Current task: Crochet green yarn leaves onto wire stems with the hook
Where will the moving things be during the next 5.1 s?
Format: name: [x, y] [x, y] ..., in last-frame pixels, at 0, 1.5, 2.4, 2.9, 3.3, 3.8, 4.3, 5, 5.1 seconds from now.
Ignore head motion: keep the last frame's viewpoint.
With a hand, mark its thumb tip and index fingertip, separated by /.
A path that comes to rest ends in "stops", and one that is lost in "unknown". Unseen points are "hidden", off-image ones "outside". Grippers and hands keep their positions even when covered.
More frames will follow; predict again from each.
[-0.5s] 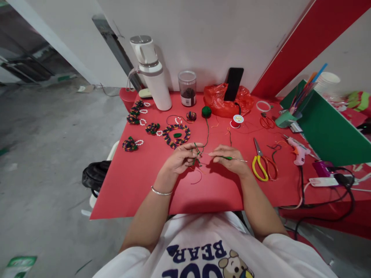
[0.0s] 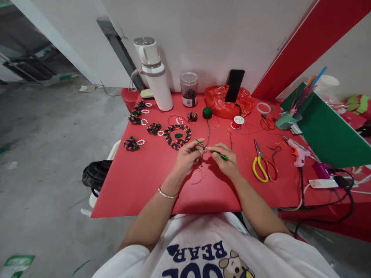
green-handled crochet hook: [223, 156] [222, 162] [222, 166] [223, 172] [238, 167] [220, 171] [238, 167] [223, 172] [231, 171]
green crocheted leaf on wire stem: [202, 152] [199, 153] [207, 153] [202, 158] [202, 163] [209, 156] [211, 156] [212, 157] [209, 161]
left hand: [207, 151]/[205, 140] [202, 153]/[202, 145] [209, 154]/[206, 139] [203, 161]/[208, 146] [203, 165]/[208, 156] [210, 157]/[209, 140] unknown
right hand: [211, 153]/[205, 150] [210, 164]/[205, 155] [211, 160]/[207, 153] [210, 172]/[206, 161] [223, 168]/[216, 165] [211, 166]/[208, 156] [224, 171]/[217, 164] [214, 166]/[211, 157] [216, 169]/[212, 160]

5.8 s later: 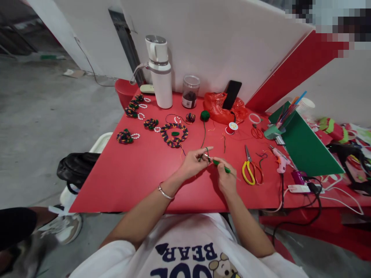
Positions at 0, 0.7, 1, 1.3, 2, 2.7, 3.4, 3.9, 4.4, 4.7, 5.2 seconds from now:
green-handled crochet hook: [223, 167] [238, 169] [227, 164] [219, 173] [231, 165] [224, 171] [233, 169] [227, 163] [225, 165] [225, 167] [219, 173]
left hand: [211, 163]/[213, 148] [204, 170]/[210, 164] [209, 165]/[214, 153] [212, 163]/[212, 146] [207, 169]/[213, 163] [210, 163]/[211, 145] unknown
right hand: [221, 162]/[213, 158] [226, 172]/[220, 167] [229, 161]/[217, 161] [211, 167]/[211, 157] [233, 161]/[222, 165] [213, 165]/[210, 157] [220, 170]/[215, 162] [231, 157]/[219, 161] [220, 164]/[214, 158] [219, 165]/[212, 159] [209, 168]/[208, 158]

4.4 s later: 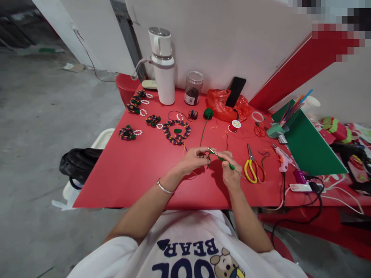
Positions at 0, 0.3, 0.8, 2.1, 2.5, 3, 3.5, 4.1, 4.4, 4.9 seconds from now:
green-handled crochet hook: [228, 164] [228, 165] [221, 171] [229, 162] [232, 159] [228, 156] [231, 156] stops
left hand: [213, 163]/[215, 155] [212, 149]/[214, 153] [214, 154]/[212, 144] [215, 158]/[214, 151] [214, 160]/[212, 156] [213, 158]/[210, 157] [213, 156]/[209, 158] [211, 156]/[207, 159] stops
right hand: [223, 162]/[216, 156] [221, 164]/[214, 157] [212, 166]/[210, 156] [222, 161]/[215, 155] [231, 157]/[219, 156] [227, 151]/[217, 154] [219, 153]/[215, 153] stops

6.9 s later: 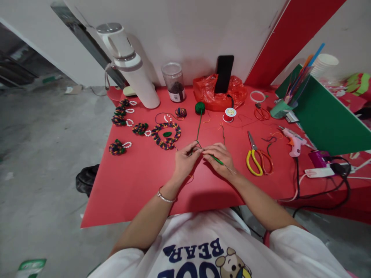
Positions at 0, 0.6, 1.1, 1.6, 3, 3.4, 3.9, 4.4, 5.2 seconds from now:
green-handled crochet hook: [217, 160] [217, 160] [217, 162] [220, 161] [225, 154] [223, 154] [223, 157] [222, 152] [223, 153]
right hand: [205, 156]/[201, 155] [206, 153]/[202, 151] [204, 160]/[201, 154] [206, 162]/[202, 156] [213, 153]/[208, 153] [211, 153]/[207, 152] [211, 159]/[208, 155] [215, 150]/[209, 151] [213, 152]/[208, 150]

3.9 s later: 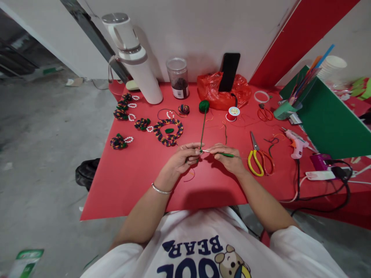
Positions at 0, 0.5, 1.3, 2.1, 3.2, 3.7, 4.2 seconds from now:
right hand: [213, 157]/[210, 153] [218, 148]/[211, 150] [216, 150]/[210, 148] [218, 148]/[212, 148] [219, 145]/[214, 146] [213, 154]/[208, 152] [210, 156]/[206, 154]

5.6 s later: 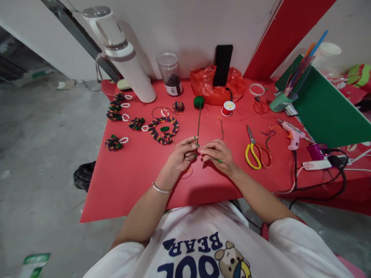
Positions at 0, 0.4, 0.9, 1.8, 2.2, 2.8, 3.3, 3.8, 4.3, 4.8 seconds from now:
green-handled crochet hook: [217, 159] [221, 152] [225, 157] [222, 151] [220, 155] [224, 149] [223, 148] [222, 150] [219, 155] [225, 149]
left hand: [197, 147]/[197, 138] [195, 150]/[197, 141] [197, 154]/[198, 148] [198, 145]/[199, 140] [199, 143]/[197, 138] [200, 146]/[199, 140] [201, 147]/[198, 139] [202, 146]/[198, 137] [201, 149]/[200, 142] [201, 153]/[200, 147]
right hand: [202, 160]/[199, 154] [208, 155]/[204, 151] [210, 163]/[204, 159] [208, 153]/[203, 149] [207, 152]/[202, 149] [212, 147]/[206, 147] [212, 146]/[206, 146] [209, 146]/[204, 146] [207, 155]/[202, 150] [213, 147]/[208, 153]

